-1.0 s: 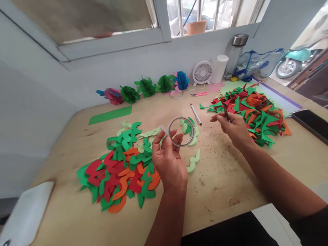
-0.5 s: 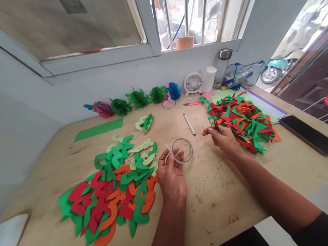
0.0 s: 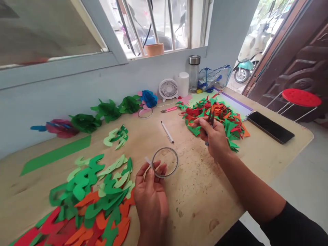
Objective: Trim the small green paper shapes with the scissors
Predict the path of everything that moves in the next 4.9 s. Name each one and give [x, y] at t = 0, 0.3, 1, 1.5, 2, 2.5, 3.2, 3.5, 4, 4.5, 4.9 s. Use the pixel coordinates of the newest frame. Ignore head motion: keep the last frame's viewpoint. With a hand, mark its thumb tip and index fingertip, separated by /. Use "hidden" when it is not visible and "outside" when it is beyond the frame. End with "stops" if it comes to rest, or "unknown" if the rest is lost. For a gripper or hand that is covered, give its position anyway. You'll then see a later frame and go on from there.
thin roll of tape: [165, 162] [179, 164] [207, 155] [204, 160] stops
small black-bladed scissors: [210, 123] [205, 126] [202, 128] [200, 129] [198, 131] [198, 134] [184, 151] [189, 149] [188, 150] [183, 155] [184, 153]
small bunch of green paper shapes: [117, 137] [117, 137] [117, 137] [117, 137] [133, 138] [172, 150] stops
pale green paper cutout: hidden hidden hidden hidden hidden hidden [162, 148] [170, 155] [166, 149] [167, 156] [162, 160]
left hand: [154, 167]/[148, 164] [166, 166]/[159, 163] [194, 147]/[188, 142] [121, 135]/[119, 132] [134, 137]/[130, 134] [165, 155]/[164, 149] [167, 150]/[160, 147] [159, 157]/[157, 149] [165, 160]/[157, 146] [161, 161]/[158, 147] [162, 163]/[164, 153]
right hand: [199, 120]/[196, 123] [195, 124]/[190, 128] unknown

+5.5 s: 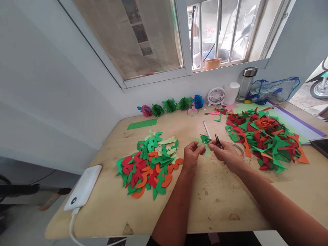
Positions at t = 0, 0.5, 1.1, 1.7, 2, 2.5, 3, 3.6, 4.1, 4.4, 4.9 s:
small black-bladed scissors: [219, 143] [221, 143] [227, 138] [230, 137] [231, 136] [233, 136] [231, 136] [232, 136] [222, 141] stops
pale green paper cutout: [205, 148] [206, 140] [200, 140] [199, 142] stops
left hand: [205, 145]/[203, 148] [211, 147]/[209, 150] [203, 147]/[203, 151] [196, 143]/[196, 146] [202, 146]/[202, 150] [215, 153]/[214, 151] [215, 157]/[211, 153] [210, 155]/[209, 155] [209, 154]/[208, 155] [213, 157]/[213, 156] [214, 154]/[213, 155]
right hand: [208, 145]/[209, 148] [210, 143]/[213, 147] [217, 138]/[217, 141] [219, 137]/[219, 141] [221, 136]/[222, 139] [222, 137]/[223, 139] [221, 137]/[222, 141] [224, 137]/[222, 140] [216, 142]/[215, 145] [216, 144]/[215, 144] [214, 146]/[212, 146]

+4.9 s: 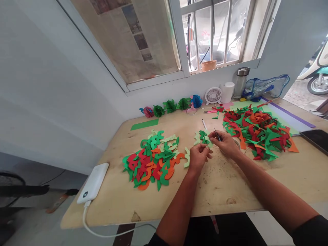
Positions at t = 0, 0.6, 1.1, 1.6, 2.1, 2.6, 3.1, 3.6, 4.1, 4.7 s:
small black-bladed scissors: [218, 137] [215, 142] [213, 145] [212, 145] [210, 146] [216, 141] stops
pale green paper cutout: [209, 141] [200, 134] [207, 135] [208, 134] [209, 135] [206, 138] [205, 137] [206, 135] [206, 138] [200, 133]
left hand: [210, 146]/[210, 147] [200, 140]/[196, 135] [200, 142]/[202, 141] [203, 142]/[204, 140] [203, 142]/[203, 143] [201, 140]/[201, 141] [203, 143]/[205, 142] [205, 145]/[209, 141] [203, 142]/[201, 141] [201, 142]/[198, 142]
right hand: [210, 139]/[209, 139] [208, 141]/[206, 148] [206, 146]/[205, 153] [205, 149]/[204, 154] [204, 151]/[204, 157] [208, 144]/[206, 148] [207, 139]/[206, 145] [206, 140]/[210, 145] [205, 139]/[208, 143] [205, 140]/[206, 144]

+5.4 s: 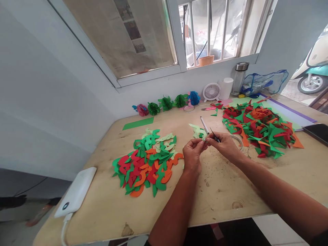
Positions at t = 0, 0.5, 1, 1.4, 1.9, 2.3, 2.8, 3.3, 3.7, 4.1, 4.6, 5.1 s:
small black-bladed scissors: [215, 137] [214, 140] [213, 140] [213, 141] [213, 141] [213, 141] [212, 142] [214, 140] [219, 133] [222, 133] [219, 133] [223, 132]
pale green paper cutout: [198, 131] [204, 128] [206, 129] [206, 129] [206, 129] [207, 130] [206, 131] [206, 130] [207, 130] [208, 131] [206, 130] [196, 131]
left hand: [205, 140]/[202, 141] [206, 141]/[204, 140] [206, 143]/[206, 140] [207, 143]/[207, 140] [208, 143]/[207, 140] [207, 143]/[207, 141] [204, 144]/[205, 138] [203, 143]/[203, 138] [205, 140]/[201, 137] [203, 138]/[203, 137] [206, 139]/[206, 146] [197, 138]/[197, 142]
right hand: [207, 139]/[206, 143] [207, 141]/[211, 145] [207, 142]/[214, 146] [207, 141]/[215, 146] [207, 142]/[214, 146] [207, 142]/[213, 146] [207, 143]/[212, 147] [208, 140]/[214, 145] [208, 135]/[210, 138] [210, 134]/[213, 136] [209, 135]/[212, 138] [212, 132]/[212, 134]

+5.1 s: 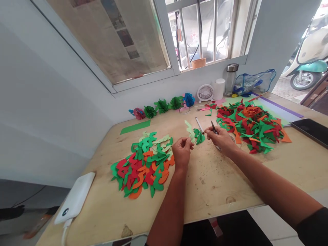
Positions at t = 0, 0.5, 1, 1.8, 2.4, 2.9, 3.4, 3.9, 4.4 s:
thin roll of tape: [229, 140] [229, 140] [229, 140] [229, 140] [229, 140] [229, 140] [220, 141] [214, 137] [219, 133]
small black-bladed scissors: [215, 131] [218, 128] [216, 129] [209, 135] [208, 136] [232, 120] [230, 120] [217, 128] [230, 121]
wavy pale green paper shape: [181, 163] [181, 163] [181, 163] [196, 153] [204, 147] [201, 153] [198, 158] hidden hidden
pale green paper cutout: [190, 131] [196, 133] [194, 137] [194, 137] hidden hidden hidden hidden hidden
left hand: [191, 138]/[192, 142] [196, 134]/[196, 140] [181, 160]/[181, 159] [199, 158]/[196, 159] [204, 144]/[199, 143] [208, 151]/[210, 147] [221, 150]/[222, 150] [216, 149]/[220, 150] [205, 141]/[205, 137]
right hand: [205, 131]/[206, 133] [209, 128]/[208, 130] [208, 130]/[208, 133] [203, 136]/[204, 143] [203, 140]/[204, 144] [224, 117]/[223, 120] [224, 117]/[221, 120] [212, 129]/[212, 133] [221, 119]/[218, 122]

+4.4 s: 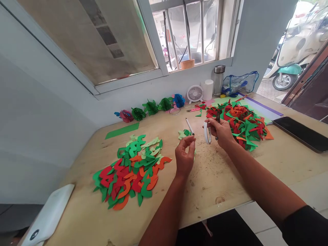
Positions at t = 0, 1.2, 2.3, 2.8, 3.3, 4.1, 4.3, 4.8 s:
thin roll of tape: [207, 133] [195, 137] [190, 142] [187, 139] [188, 142] [189, 144] [189, 144] [187, 140]
small black-bladed scissors: [217, 122] [207, 125] [205, 128] [198, 130] [196, 132] stops
left hand: [194, 142]/[194, 138] [199, 143]/[196, 134] [191, 141]/[192, 136] [188, 141]/[188, 136] [188, 141]/[190, 137] [189, 141]/[190, 137] [189, 141]/[190, 136] [187, 141]/[187, 136]
right hand: [208, 119]/[207, 122] [198, 127]/[198, 130] [196, 129]/[196, 133] [197, 128]/[193, 136] [195, 131]/[194, 141] [195, 131]/[197, 143] [195, 131]/[197, 141] [193, 133]/[195, 141]

